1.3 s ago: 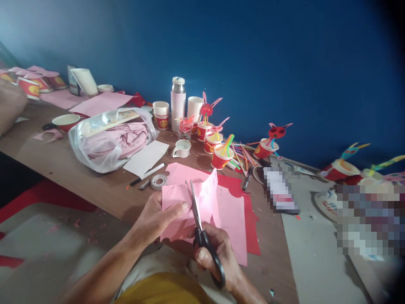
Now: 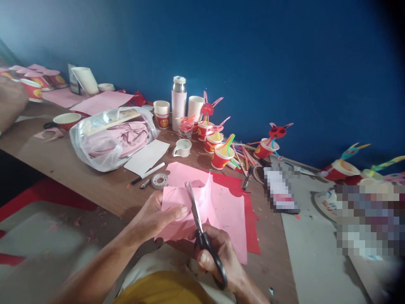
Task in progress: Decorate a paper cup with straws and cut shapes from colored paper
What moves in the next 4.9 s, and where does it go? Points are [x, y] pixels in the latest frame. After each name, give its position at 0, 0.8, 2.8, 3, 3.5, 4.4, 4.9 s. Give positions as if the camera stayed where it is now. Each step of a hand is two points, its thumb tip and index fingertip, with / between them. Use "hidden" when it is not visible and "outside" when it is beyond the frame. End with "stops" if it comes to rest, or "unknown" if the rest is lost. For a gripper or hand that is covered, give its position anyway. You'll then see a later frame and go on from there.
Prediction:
black-handled scissors: [201, 234] [203, 235] [218, 195] [219, 192] [214, 193] stops
small pink paper sheet: [188, 209] [186, 211] [196, 188] [201, 183] [198, 186] [197, 190] [196, 190]
left hand: [189, 208]/[185, 212] [186, 210]/[187, 210] [203, 172]/[204, 163] [203, 166]/[204, 163] [199, 171]/[199, 169] [197, 175]/[196, 171] [197, 175]/[199, 173]
right hand: [197, 256]/[188, 243] [201, 259]/[194, 248] [217, 206]/[207, 203] [219, 204]/[209, 199] [213, 203]/[205, 200] [211, 207]/[205, 203] [210, 208]/[205, 205]

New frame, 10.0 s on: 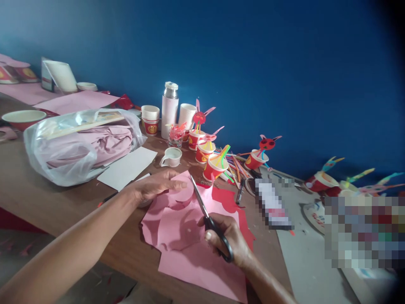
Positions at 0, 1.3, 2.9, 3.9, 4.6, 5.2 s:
small pink paper sheet: hidden [182, 218] [183, 219] [186, 221] [193, 223] [193, 223]

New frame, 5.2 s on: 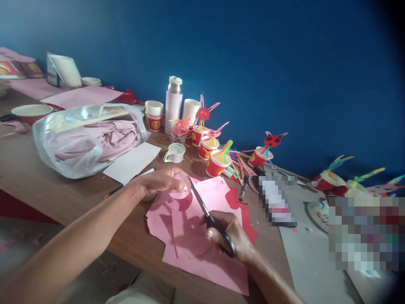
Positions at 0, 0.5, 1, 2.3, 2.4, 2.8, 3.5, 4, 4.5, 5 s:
round pink paper cutout: [180, 187] [189, 175] [187, 178] [184, 181] [184, 182] [184, 181] [182, 181] [181, 185] [179, 187] [179, 191]
left hand: [189, 190]/[188, 188] [194, 178]/[189, 182] [192, 181]/[194, 177] [188, 185]/[192, 179] [187, 185]/[193, 178] [187, 186]/[193, 179] [186, 186]/[192, 178] [185, 190]/[189, 184] [181, 191]/[186, 188] [181, 196]/[188, 194]
right hand: [205, 234]/[198, 226] [209, 224]/[202, 217] [207, 226]/[201, 218] [206, 229]/[199, 220] [206, 229]/[199, 220] [206, 231]/[201, 222] [204, 230]/[200, 223] [203, 232]/[199, 223] [205, 234]/[199, 225] [208, 236]/[200, 227]

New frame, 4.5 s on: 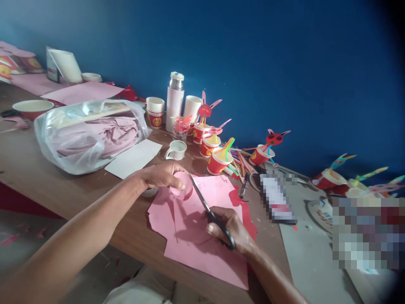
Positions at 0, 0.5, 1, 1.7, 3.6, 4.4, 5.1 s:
black-handled scissors: [209, 213] [211, 213] [210, 213] [213, 210] [209, 203] [206, 200] [207, 199]
left hand: [182, 188]/[187, 185] [183, 192]/[189, 190] [181, 192]/[180, 193] [179, 190]/[183, 187] unknown
right hand: [206, 230]/[200, 221] [209, 232]/[201, 223] [208, 230]/[201, 223] [210, 226]/[205, 218] [214, 212]/[217, 210] [208, 205]/[213, 207] [208, 205]/[214, 205]

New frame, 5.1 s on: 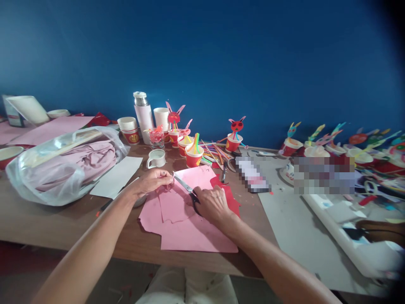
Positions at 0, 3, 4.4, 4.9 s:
black-handled scissors: [191, 193] [196, 189] [196, 191] [201, 186]
round pink paper cutout: hidden hidden [176, 166] [193, 177]
right hand: [192, 196]/[199, 196] [194, 197]/[196, 195] [207, 193]/[207, 198] [198, 179]/[203, 189]

